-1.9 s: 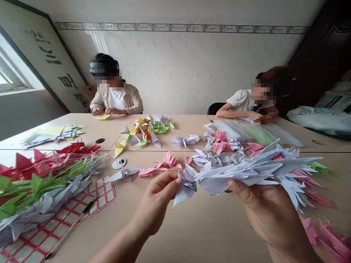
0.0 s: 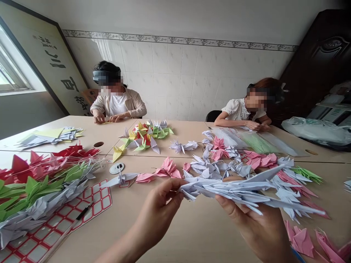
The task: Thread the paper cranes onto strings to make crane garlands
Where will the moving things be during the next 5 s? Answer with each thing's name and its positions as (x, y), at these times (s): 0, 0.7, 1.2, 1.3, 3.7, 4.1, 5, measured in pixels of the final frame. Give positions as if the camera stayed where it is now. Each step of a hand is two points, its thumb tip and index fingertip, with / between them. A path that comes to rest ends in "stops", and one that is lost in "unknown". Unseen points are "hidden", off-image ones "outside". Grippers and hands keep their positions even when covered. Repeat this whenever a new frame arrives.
string of white paper cranes: (236, 191) (240, 186) (204, 187) (202, 188) (177, 226) (173, 222) (177, 215)
left hand: (187, 192)/(191, 190) (182, 189)/(185, 177) (195, 201)/(194, 190) (193, 196)/(189, 186) unknown
right hand: (217, 196)/(214, 187) (220, 192)/(215, 182) (201, 193)/(196, 193) (198, 191)/(195, 196) (188, 238)/(182, 212) (193, 244)/(182, 213) (193, 230)/(183, 212)

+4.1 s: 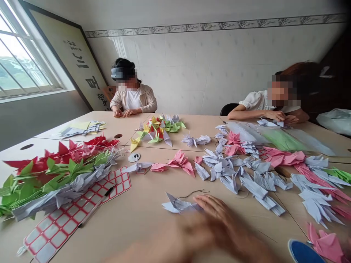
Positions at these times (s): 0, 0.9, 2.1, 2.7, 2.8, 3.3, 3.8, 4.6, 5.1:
string of white paper cranes: (184, 206) (187, 201) (194, 204) (195, 200) (195, 200) (187, 200) (188, 204) stops
right hand: (203, 227)/(193, 200) (203, 215)/(193, 199) (210, 219)/(198, 198) (218, 211)/(205, 197) (220, 211)/(206, 197) (207, 211)/(200, 201) (196, 239)/(190, 208) (195, 251)/(188, 217) (202, 235)/(195, 206)

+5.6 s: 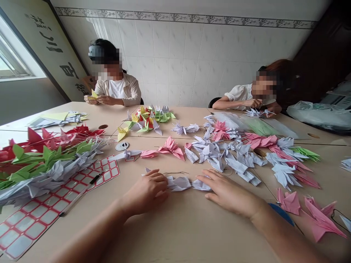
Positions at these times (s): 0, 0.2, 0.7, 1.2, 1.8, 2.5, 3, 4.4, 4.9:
string of white paper cranes: (180, 183) (178, 185) (183, 187) (183, 186) (178, 189) (178, 191) (178, 185) (174, 183) (174, 182)
left hand: (168, 192)/(166, 196) (166, 188)/(164, 194) (158, 187)/(161, 192) (154, 176)/(157, 176) (173, 200)/(181, 189) (177, 207)/(181, 197) (174, 197)/(176, 176) (169, 194)/(180, 193) (169, 195)/(182, 194)
right hand: (207, 194)/(195, 177) (194, 206)/(182, 183) (195, 209)/(185, 189) (212, 197)/(202, 176) (199, 201)/(187, 181) (201, 193)/(187, 180) (196, 195)/(188, 179) (205, 191)/(195, 183) (202, 188)/(199, 193)

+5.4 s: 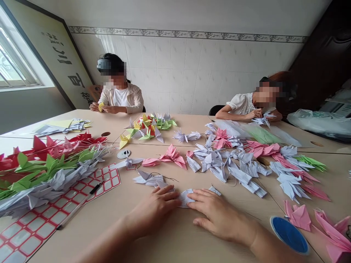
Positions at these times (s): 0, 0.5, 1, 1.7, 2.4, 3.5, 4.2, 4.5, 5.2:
string of white paper cranes: (177, 193) (178, 194) (177, 194) (176, 197) (174, 199) (171, 197) (169, 197) (168, 196) (167, 192)
left hand: (174, 208)/(186, 206) (170, 202)/(180, 190) (171, 202)/(181, 195) (155, 192)/(171, 184) (160, 190)/(168, 184) (156, 183)/(159, 172) (154, 176)/(155, 180) (150, 169)/(150, 172) (151, 167)/(149, 170)
right hand: (195, 223)/(185, 207) (198, 217)/(194, 213) (191, 226)/(181, 201) (190, 228)/(180, 200) (188, 232)/(180, 204) (205, 199)/(198, 189) stops

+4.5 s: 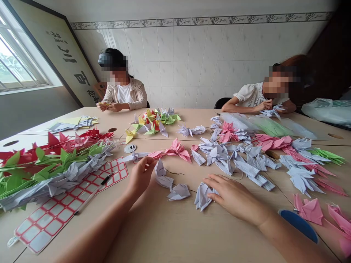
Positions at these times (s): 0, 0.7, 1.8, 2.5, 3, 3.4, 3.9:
string of white paper cranes: (173, 188) (172, 184) (171, 184) (177, 182) (176, 180) (165, 174) (159, 172)
single white paper crane: (203, 196) (203, 195) (205, 195) (202, 191) (201, 184) (200, 178) (200, 182)
left hand: (156, 162)/(156, 166) (156, 160)/(155, 163) (138, 155)/(132, 149) (178, 193)/(175, 192) (177, 193)/(182, 192) (184, 186)/(185, 184) (200, 182)/(196, 185)
right hand: (209, 192)/(202, 181) (210, 192)/(202, 181) (210, 198)/(203, 181) (207, 200)/(196, 182) (203, 191)/(198, 182) (205, 176)/(197, 178) (198, 187)/(192, 183)

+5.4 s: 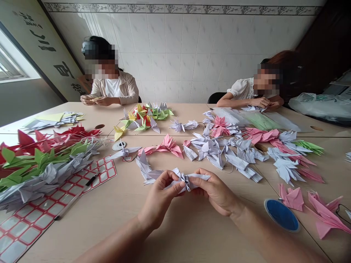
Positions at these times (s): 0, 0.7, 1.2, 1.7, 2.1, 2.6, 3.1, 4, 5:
single white paper crane: (185, 180) (185, 183) (188, 185) (188, 186) (187, 186) (186, 185) (186, 186) (187, 181) (178, 172)
left hand: (184, 180)/(178, 184) (185, 180)/(176, 184) (186, 184)/(184, 184) (187, 187)/(182, 187) (186, 188)/(181, 185) (187, 186)/(182, 183) (185, 186)/(182, 184) (187, 187)/(182, 166) (186, 183)/(184, 185)
right hand: (190, 177)/(194, 182) (188, 181)/(190, 181) (186, 184)/(184, 181) (185, 185)/(184, 183) (186, 185)/(183, 182) (186, 184)/(184, 181) (185, 183)/(183, 183) (191, 173)/(189, 181) (188, 181)/(184, 191)

